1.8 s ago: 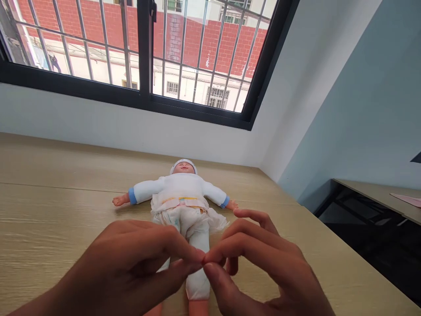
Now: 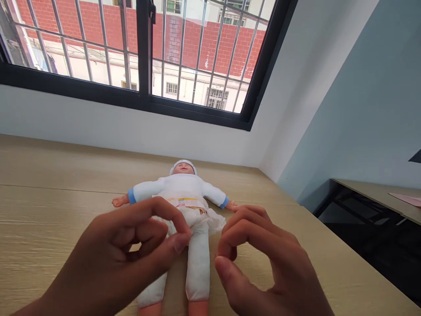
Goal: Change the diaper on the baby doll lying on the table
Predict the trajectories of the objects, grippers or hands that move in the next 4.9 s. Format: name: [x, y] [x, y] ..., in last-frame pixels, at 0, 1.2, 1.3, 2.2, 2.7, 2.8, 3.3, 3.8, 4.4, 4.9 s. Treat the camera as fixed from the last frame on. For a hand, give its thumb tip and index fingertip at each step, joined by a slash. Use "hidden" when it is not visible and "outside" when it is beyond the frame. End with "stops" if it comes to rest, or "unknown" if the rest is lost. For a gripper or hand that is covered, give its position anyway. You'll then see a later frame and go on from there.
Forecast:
right hand: [228, 255]/[230, 271] [221, 245]/[218, 258] [227, 246]/[225, 261] [206, 237]/[209, 248] [221, 237]/[222, 253] [222, 240]/[221, 256] [220, 250]/[219, 263] [211, 272]/[214, 285] [203, 253]/[203, 258] [221, 244]/[223, 255]

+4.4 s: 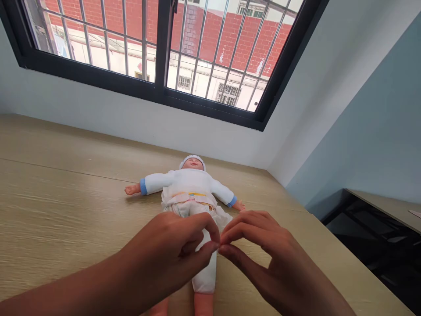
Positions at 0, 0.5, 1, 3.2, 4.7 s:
left hand: [209, 241]/[209, 252] [176, 182]/[170, 185] unknown
right hand: [220, 250]/[221, 255] [240, 243]/[243, 255] [241, 244]/[241, 255] [258, 252]/[259, 255] [248, 258]/[246, 271]

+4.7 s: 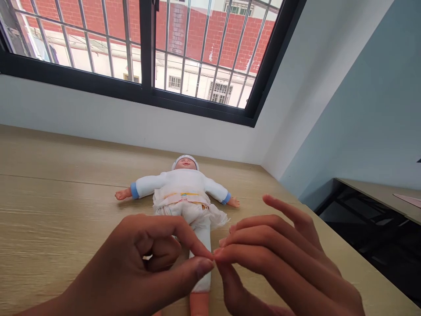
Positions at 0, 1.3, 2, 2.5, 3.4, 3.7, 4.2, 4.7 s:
white printed diaper: [186, 208] [186, 208] [186, 208] [186, 208] [179, 214] stops
left hand: [210, 259]/[203, 275] [212, 241]/[195, 252] [177, 201]/[166, 207] [169, 203]/[158, 202] [158, 210]/[146, 208] [157, 215]/[148, 213] [156, 214]/[149, 216] [154, 214]/[147, 217]
right hand: [231, 254]/[226, 268] [232, 245]/[227, 243] [235, 213]/[237, 217] [221, 199]/[223, 206] [208, 208]/[215, 212] [208, 208]/[214, 212] [209, 210]/[214, 213] [210, 211]/[217, 215]

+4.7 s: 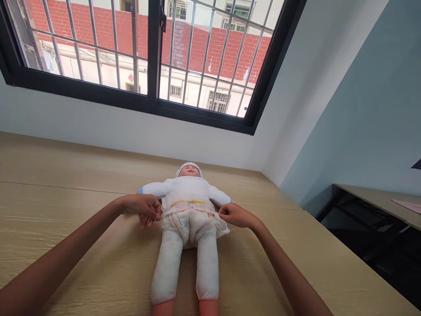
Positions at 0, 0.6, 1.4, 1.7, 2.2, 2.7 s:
left hand: [161, 221]/[155, 223] [161, 219]/[151, 219] [156, 206]/[145, 207] [159, 204]/[144, 205] [200, 252]/[191, 244] [210, 248]/[194, 258]
right hand: [215, 218]/[221, 221] [219, 218]/[225, 221] [258, 223]/[266, 230] [264, 232]/[272, 237] [207, 244]/[212, 250] [211, 243]/[216, 251]

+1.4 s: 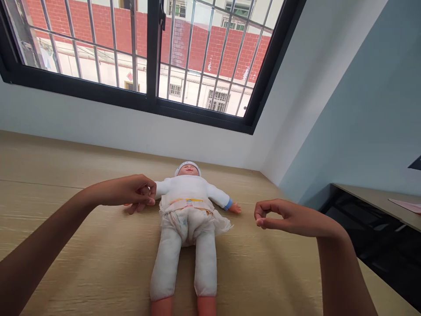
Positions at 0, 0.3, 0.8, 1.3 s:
left hand: [155, 205]/[144, 205] [158, 202]/[144, 204] [199, 249]/[190, 242] [208, 245]/[192, 255]
right hand: [256, 221]/[263, 228] [261, 230]/[269, 235] [205, 241]/[210, 247] [209, 241]/[214, 249]

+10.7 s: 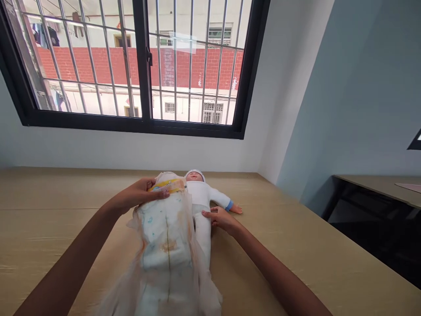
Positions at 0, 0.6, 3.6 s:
white printed diaper: [166, 246] [188, 267] [198, 249]
left hand: [172, 194]/[171, 194] [196, 218]/[195, 211] unknown
right hand: [200, 212]/[205, 214] [198, 211]/[195, 207] [220, 245]/[211, 231]

